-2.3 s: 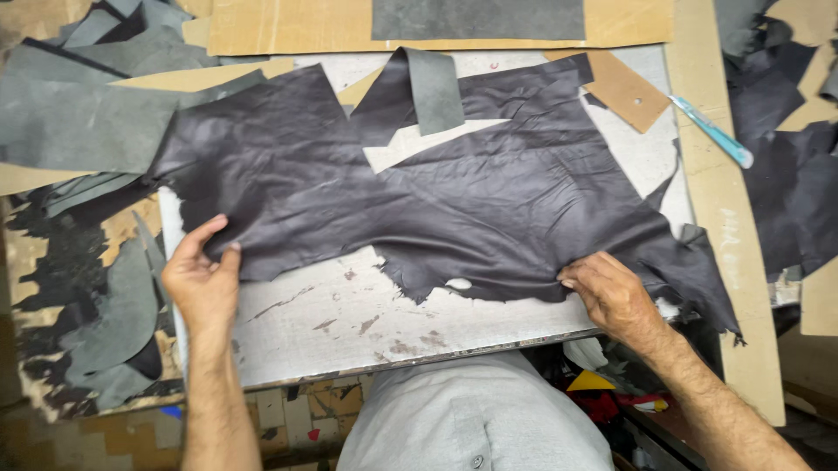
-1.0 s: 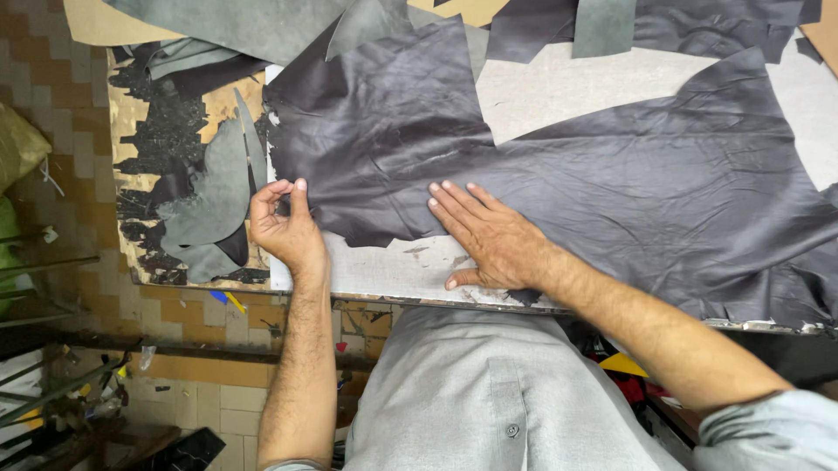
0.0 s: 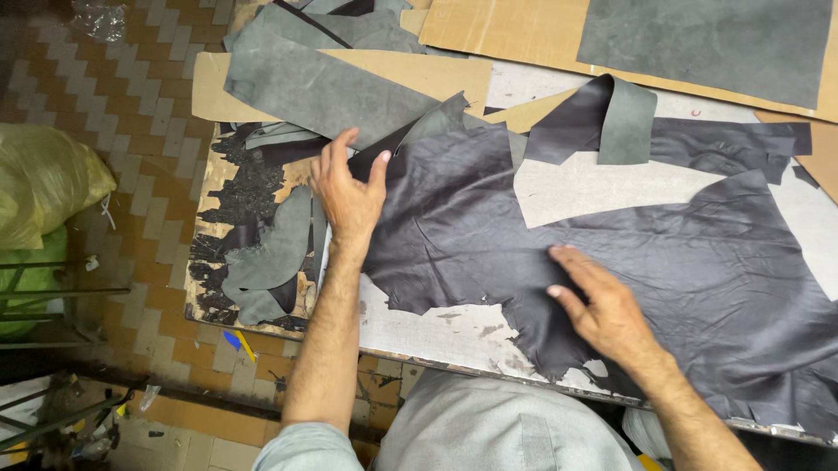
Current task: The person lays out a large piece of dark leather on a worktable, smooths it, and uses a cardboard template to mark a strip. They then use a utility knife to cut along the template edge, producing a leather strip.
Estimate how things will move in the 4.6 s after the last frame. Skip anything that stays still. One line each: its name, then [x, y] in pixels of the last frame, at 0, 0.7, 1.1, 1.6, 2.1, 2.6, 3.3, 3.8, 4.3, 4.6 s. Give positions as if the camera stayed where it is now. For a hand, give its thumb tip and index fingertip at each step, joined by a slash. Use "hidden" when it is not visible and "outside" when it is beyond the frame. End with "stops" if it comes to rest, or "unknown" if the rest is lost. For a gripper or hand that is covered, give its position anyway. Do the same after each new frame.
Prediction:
large dark leather hide: [563, 262] [581, 267] [579, 281] [553, 310] [567, 289] [546, 296] [558, 291] [561, 250] [570, 270] [573, 266]
left hand: [387, 156]/[356, 130] [359, 148]/[351, 143] [363, 184]/[354, 187] [357, 205]/[347, 195] [543, 270]/[536, 228] [481, 297]/[467, 286] [426, 286]/[422, 270] [469, 236]/[438, 175] [402, 280]/[396, 284] [400, 244]/[385, 235]
right hand: [550, 294]/[553, 253] [749, 246]/[787, 231] [747, 254]/[792, 247] [749, 413]/[714, 385] outside [655, 292]/[679, 277] [752, 288]/[747, 272] [729, 233]/[782, 206] [766, 242]/[777, 250] [771, 249]/[798, 244]

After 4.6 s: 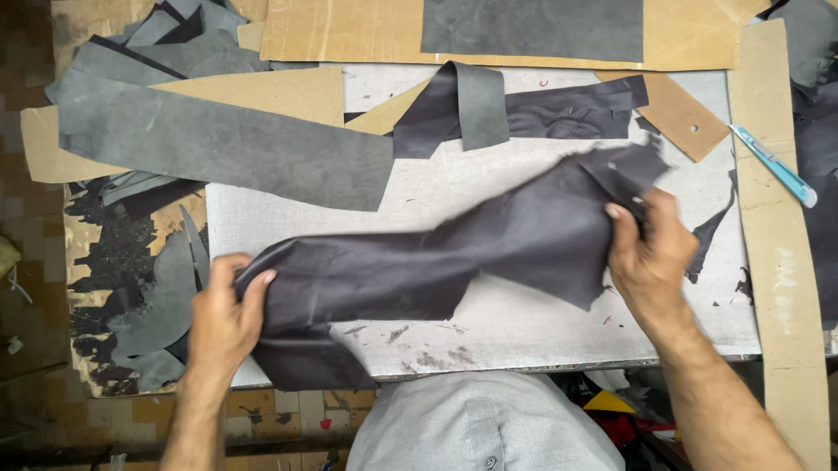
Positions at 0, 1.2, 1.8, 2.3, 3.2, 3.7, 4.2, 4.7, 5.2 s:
large dark leather hide: [439, 262] [456, 243] [453, 251] [508, 220] [502, 248] [508, 242] [501, 227] [499, 228] [490, 234]
left hand: [270, 276]/[254, 271] [388, 240]/[343, 194] [336, 265]/[323, 255] [409, 204]/[391, 198] [390, 313]/[372, 311] [424, 222]/[398, 213] [425, 204]/[405, 200] [426, 209]/[407, 200] [389, 377]/[369, 364]
right hand: [608, 207]/[627, 198] [584, 238]/[604, 211] [603, 213]/[614, 214] [682, 162]/[704, 144] [564, 309]/[574, 277] [635, 156]/[651, 152] [571, 164]/[616, 135] [453, 306]/[479, 245] [479, 282]/[494, 217]

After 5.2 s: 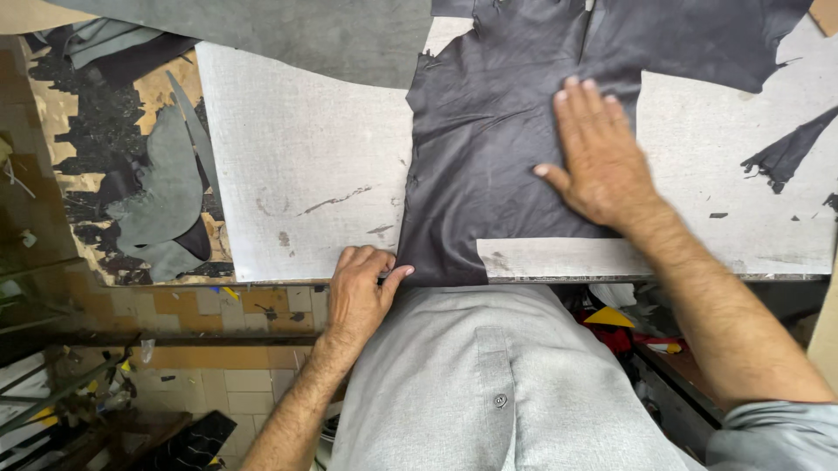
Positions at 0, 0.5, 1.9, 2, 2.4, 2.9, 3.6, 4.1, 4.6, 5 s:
large dark leather hide: [543, 118] [550, 121] [563, 114] [563, 114] [546, 97] [555, 98] stops
grey pointed leather strip: hidden hidden outside outside [630, 187] [536, 195] [512, 200] [516, 212] stops
left hand: [415, 275]/[392, 261] [397, 246]/[377, 240] [458, 123]/[429, 79] [453, 112]/[417, 61] [434, 87]/[418, 84] [452, 204]/[438, 170] [420, 214]/[410, 194] [416, 223]/[399, 213] [410, 221]/[387, 212] [421, 227]/[394, 214]
right hand: [523, 177]/[551, 96] [395, 254]/[401, 184] outside unknown

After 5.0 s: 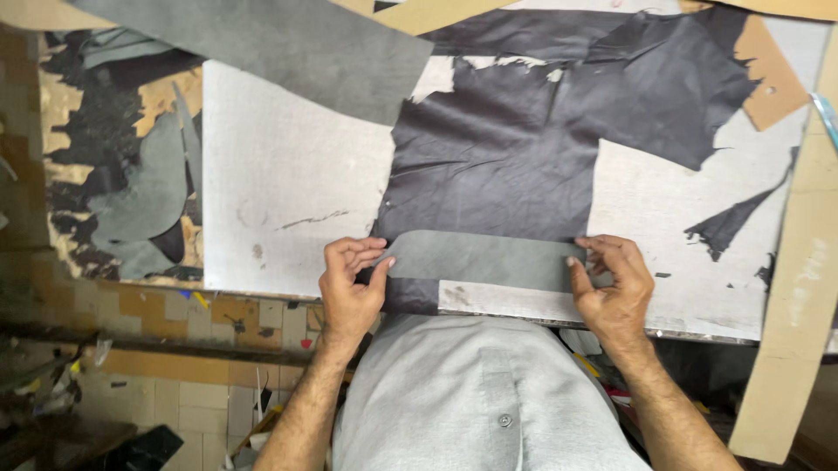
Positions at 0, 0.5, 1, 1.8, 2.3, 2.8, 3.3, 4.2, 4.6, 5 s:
large dark leather hide: [524, 157] [524, 157] [524, 157] [524, 157] [524, 157] [524, 157] [524, 157] [524, 157] [541, 165] [542, 174]
grey pointed leather strip: [482, 258] [507, 262] [544, 201] [537, 186] [536, 175] [540, 177] [546, 173] [475, 180] stops
left hand: [390, 260]/[365, 245] [478, 215]/[471, 211] [574, 97]/[594, 66] [479, 277]/[476, 245] [490, 273]/[498, 242] [496, 279]/[501, 252] [508, 283]/[503, 254] [428, 282]/[415, 257] [361, 316]/[302, 292] [384, 326]/[366, 291]
right hand: [571, 262]/[579, 241] [519, 257]/[530, 224] [541, 258]/[570, 221] [570, 105]/[573, 68] [593, 82]/[607, 67] [606, 87]/[609, 81] [606, 84]/[613, 73] [525, 78]/[524, 70] [693, 111]/[764, 85] [713, 117]/[716, 115]

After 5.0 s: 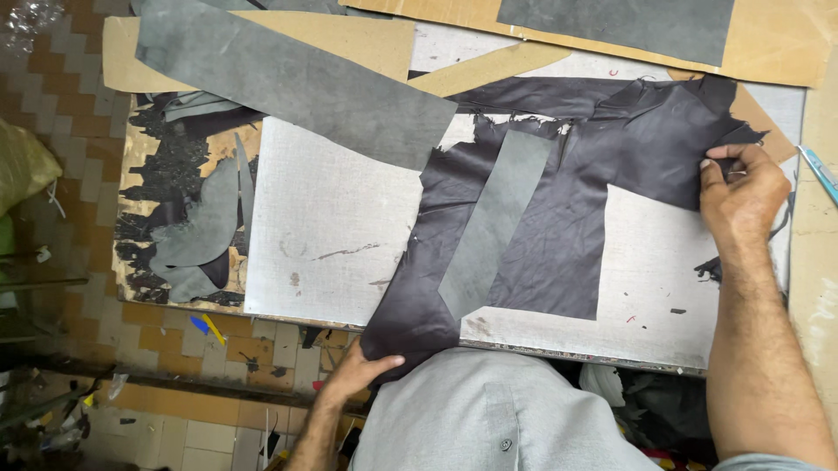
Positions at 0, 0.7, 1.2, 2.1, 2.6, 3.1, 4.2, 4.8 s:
large dark leather hide: [557, 216] [548, 263] [521, 243] [484, 245] [468, 218] [475, 206] [503, 218] [486, 210]
grey pointed leather strip: [498, 222] [496, 252] [586, 60] [560, 81] stops
left hand: [406, 358]/[389, 324] [343, 379]/[370, 316] [346, 378]/[363, 326] [346, 198]/[351, 132] [352, 184]/[349, 108] [368, 187]/[368, 101] [606, 341]/[632, 268] [543, 296]/[519, 211]
right hand: [712, 168]/[714, 166] [531, 239]/[508, 208] [571, 135]/[605, 101] [659, 280]/[666, 267] [609, 255]/[650, 216] [414, 299]/[436, 211] [634, 387]/[657, 369] [689, 113]/[722, 94]

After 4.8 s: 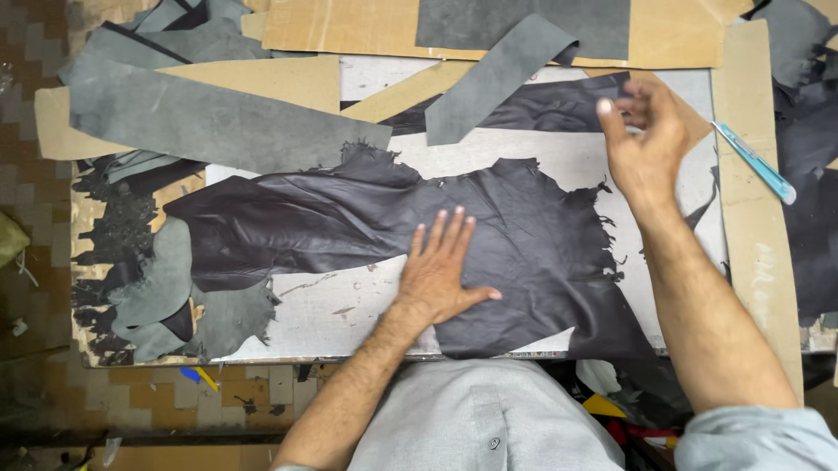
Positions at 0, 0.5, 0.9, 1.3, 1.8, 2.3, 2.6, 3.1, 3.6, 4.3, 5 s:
large dark leather hide: [426, 229] [426, 229] [426, 229] [426, 229] [426, 229] [426, 229] [426, 229] [426, 229] [396, 238] [398, 236] [421, 253]
grey pointed leather strip: [500, 72] [476, 163] [458, 232] [435, 317] [497, 249] [491, 232] [489, 232] [497, 224] stops
left hand: [501, 299]/[467, 219] [440, 267]/[382, 210] [439, 282]/[386, 209] [462, 329]/[467, 297] [423, 248]/[415, 232] [414, 258]/[396, 223] [408, 249]/[396, 224] [414, 243]/[403, 218] [375, 178]/[361, 145] [369, 145]/[361, 137] [421, 237]/[406, 207]

